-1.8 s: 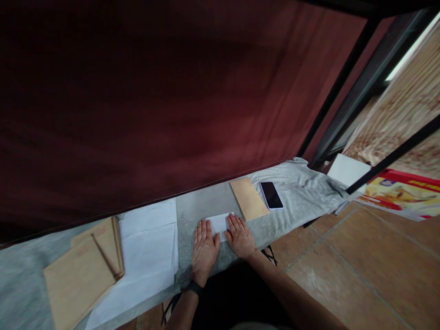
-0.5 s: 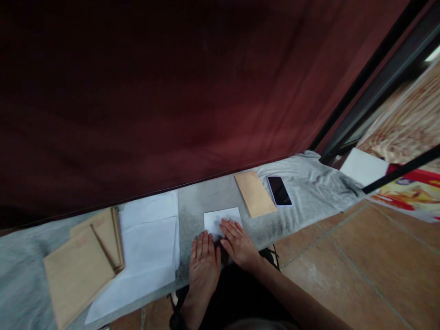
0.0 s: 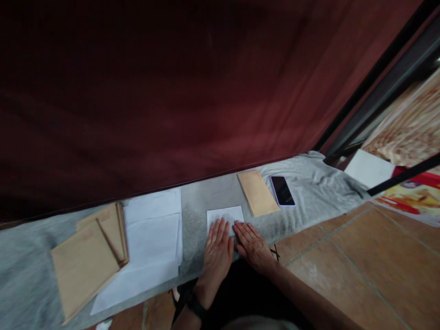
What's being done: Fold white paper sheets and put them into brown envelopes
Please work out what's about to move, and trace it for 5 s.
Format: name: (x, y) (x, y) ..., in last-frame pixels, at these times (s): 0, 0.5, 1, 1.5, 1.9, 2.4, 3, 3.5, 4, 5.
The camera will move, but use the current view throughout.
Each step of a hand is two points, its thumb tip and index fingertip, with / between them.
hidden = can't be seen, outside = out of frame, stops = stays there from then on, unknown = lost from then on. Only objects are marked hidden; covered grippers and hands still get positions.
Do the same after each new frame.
left hand: (228, 241)/(226, 224) (219, 232)/(216, 216) (220, 229)/(217, 215) (221, 228)/(217, 213) (219, 233)/(214, 217) (235, 251)/(228, 228) (229, 254)/(225, 230) (219, 255)/(215, 232) (220, 253)/(215, 231) (216, 229)/(214, 213)
right hand: (238, 246)/(233, 228) (227, 237)/(223, 222) (229, 226)/(232, 210) (230, 226)/(233, 210) (230, 226)/(233, 210) (230, 231)/(229, 217) (241, 245)/(236, 228) (234, 243)/(230, 226) (234, 232)/(234, 215) (219, 229)/(219, 215)

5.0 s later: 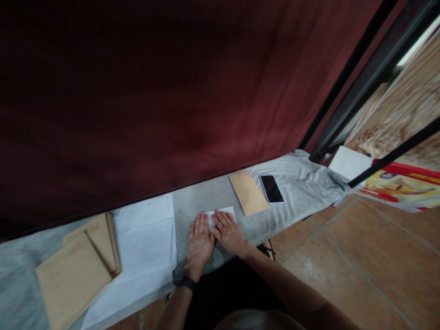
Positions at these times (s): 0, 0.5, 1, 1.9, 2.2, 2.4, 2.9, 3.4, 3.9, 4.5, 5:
folded white paper sheet: (217, 220) (216, 224) (216, 226) (209, 234) (212, 227) (210, 228) (209, 226) (207, 222) (212, 223) (207, 222) (209, 224)
left hand: (210, 231)/(208, 216) (209, 228)/(203, 216) (205, 224)/(203, 223) (200, 234)/(191, 224) (200, 232)/(198, 231) (202, 232)/(200, 232) (200, 235)/(199, 236) (224, 234)/(218, 220) (209, 232)/(204, 218) (215, 233)/(214, 218) (205, 237)/(198, 224)
right hand: (213, 230)/(212, 217) (222, 227)/(226, 211) (224, 226)/(226, 211) (225, 222)/(222, 221) (225, 211)/(223, 205) (226, 222)/(222, 209) (221, 236)/(218, 223) (223, 236)/(218, 222) (227, 237)/(225, 222) (218, 227)/(216, 214) (223, 224)/(223, 209)

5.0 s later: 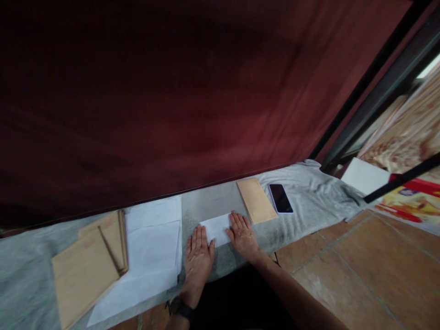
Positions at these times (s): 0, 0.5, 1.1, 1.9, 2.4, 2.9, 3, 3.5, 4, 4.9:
folded white paper sheet: (218, 230) (216, 232) (227, 226) (226, 238) (225, 237) (231, 232) stops
brown envelope: (85, 273) (85, 273) (85, 273) (85, 273) (98, 272) (111, 271) (163, 250) (181, 249) (195, 248) (214, 255)
right hand: (229, 230)/(230, 215) (229, 231)/(230, 216) (234, 222)/(225, 218) (241, 230)/(242, 230) (242, 229)/(242, 228) (223, 237)/(221, 230) (211, 243)/(211, 233) (223, 242)/(217, 239) (221, 251)/(215, 248) (235, 247)/(232, 247)

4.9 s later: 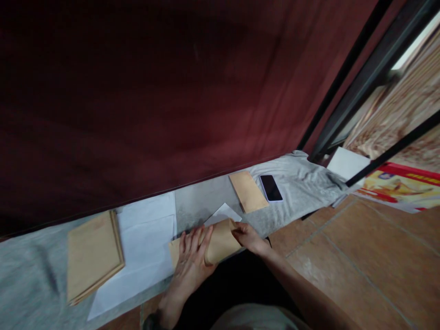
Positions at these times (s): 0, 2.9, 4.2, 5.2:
folded white paper sheet: (223, 216) (223, 216) (230, 216) (227, 225)
brown envelope: (208, 245) (213, 254) (185, 254) (200, 243)
left hand: (208, 259)/(211, 228) (203, 268)/(214, 239) (187, 269)/(177, 240) (200, 257)/(195, 230)
right hand: (228, 235)/(226, 236) (237, 246)/(234, 241) (248, 216)/(247, 217) (226, 234)/(224, 238)

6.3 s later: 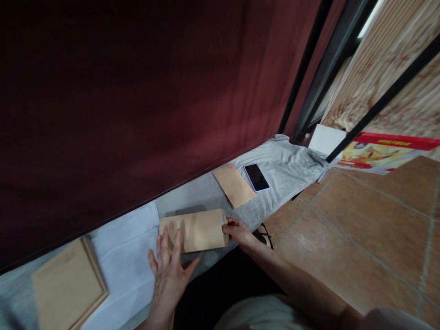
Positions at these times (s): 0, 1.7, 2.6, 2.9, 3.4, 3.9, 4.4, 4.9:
brown envelope: (194, 231) (197, 221) (192, 222) stops
left hand: (193, 253)/(177, 233) (207, 242)/(202, 238) (189, 237)/(186, 230) (198, 205)/(196, 194) (203, 209)/(201, 197) (208, 230)/(210, 215) (218, 251)/(213, 230) (221, 264)/(215, 239)

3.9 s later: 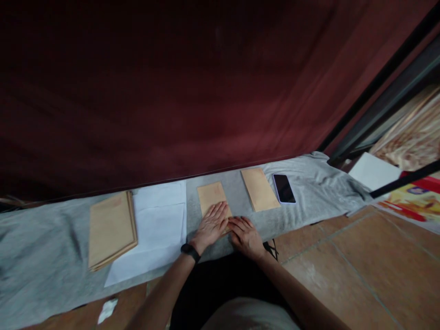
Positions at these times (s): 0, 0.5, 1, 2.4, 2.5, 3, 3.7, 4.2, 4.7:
left hand: (227, 221)/(230, 208) (232, 243)/(231, 223) (231, 257)/(231, 232) (225, 247)/(230, 231) (221, 237)/(227, 226) (212, 213)/(210, 200) (212, 237)/(216, 228) (210, 239)/(217, 230) (209, 244)/(216, 233)
right hand: (233, 234)/(225, 225) (235, 235)/(227, 226) (231, 231)/(224, 224) (229, 232)/(223, 217) (230, 238)/(224, 222) (231, 237)/(225, 225) (232, 230)/(226, 226) (229, 236)/(223, 227) (222, 249)/(217, 235)

